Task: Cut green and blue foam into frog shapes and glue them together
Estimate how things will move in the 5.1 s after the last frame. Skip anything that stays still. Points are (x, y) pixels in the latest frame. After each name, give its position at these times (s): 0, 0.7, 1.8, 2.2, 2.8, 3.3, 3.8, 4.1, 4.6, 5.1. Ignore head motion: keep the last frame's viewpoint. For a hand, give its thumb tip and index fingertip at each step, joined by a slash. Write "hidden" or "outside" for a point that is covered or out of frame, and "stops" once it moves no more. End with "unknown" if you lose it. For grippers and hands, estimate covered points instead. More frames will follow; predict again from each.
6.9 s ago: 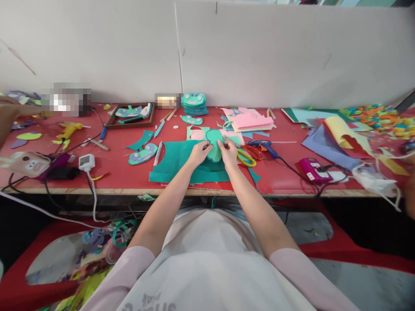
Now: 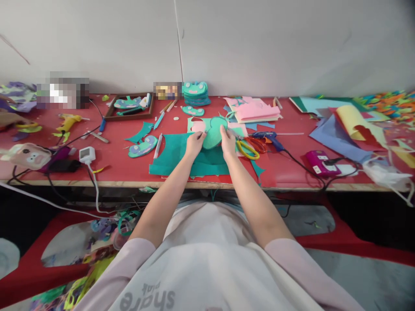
left hand: (205, 131)/(201, 141) (200, 126)/(201, 130) (203, 127)/(195, 139) (203, 126)/(194, 140) (196, 126)/(201, 138) (191, 125)/(203, 133) (195, 127)/(198, 124) (201, 126)/(202, 124) (204, 128)/(198, 140) (204, 129)/(197, 141)

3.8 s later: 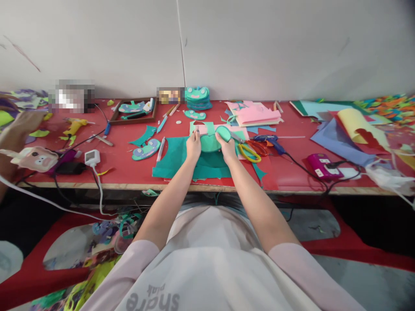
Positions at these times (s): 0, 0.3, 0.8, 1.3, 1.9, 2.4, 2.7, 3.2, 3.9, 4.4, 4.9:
green foam frog-shaped piece: (212, 140) (216, 137) (217, 138) (216, 139) (216, 139) (216, 138) (216, 138) (217, 139) (217, 139) (218, 138) (223, 135)
left hand: (197, 130)/(200, 127) (203, 129)/(205, 127) (207, 132)/(200, 143) (206, 132)/(199, 144) (204, 131)/(198, 144) (208, 133)/(199, 143) (205, 132)/(198, 143) (209, 134)/(204, 140) (205, 133)/(204, 138) (208, 133)/(204, 140) (205, 130)/(201, 138)
right hand: (217, 133)/(216, 138) (221, 131)/(218, 136) (224, 130)/(221, 131) (221, 131)/(219, 132) (223, 131)/(220, 129) (223, 132)/(222, 130) (223, 132)/(221, 131) (224, 132)/(222, 129) (226, 132)/(225, 131) (226, 131)/(226, 131) (232, 129)/(231, 129)

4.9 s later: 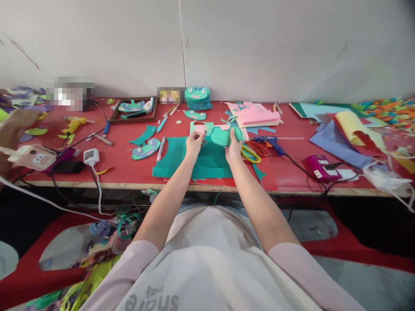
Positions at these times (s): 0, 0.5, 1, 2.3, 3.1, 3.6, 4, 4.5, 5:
green foam frog-shaped piece: (224, 136) (218, 138) (217, 140) (215, 144) (213, 136) (205, 137) (203, 135) (212, 129) (215, 129)
left hand: (206, 130)/(201, 138) (205, 129)/(206, 129) (205, 132)/(199, 143) (213, 137)/(210, 143) (207, 135)/(206, 142) unknown
right hand: (233, 129)/(232, 129) (228, 131)/(226, 130) (226, 131)/(222, 134) (222, 131)/(218, 135) (223, 130)/(223, 139) (212, 137)/(221, 145) (209, 139)/(209, 143) (218, 131)/(213, 139) (220, 131)/(217, 140)

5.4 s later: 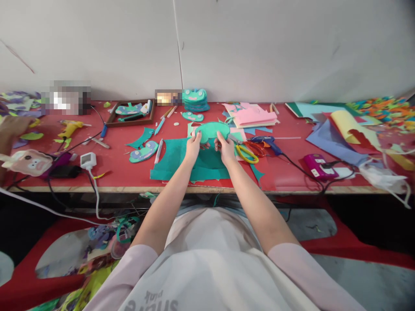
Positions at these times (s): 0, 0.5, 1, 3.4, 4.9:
green foam frog-shaped piece: (212, 132) (219, 134) (222, 137) (216, 149) (206, 134)
left hand: (202, 130)/(208, 140) (213, 136)/(216, 153) (216, 138)/(219, 156) (212, 136)/(209, 150) (199, 132)/(199, 144)
right hand: (219, 131)/(218, 141) (217, 133)/(217, 143) (224, 130)/(220, 137) (217, 133)/(215, 138) (211, 137)/(215, 144)

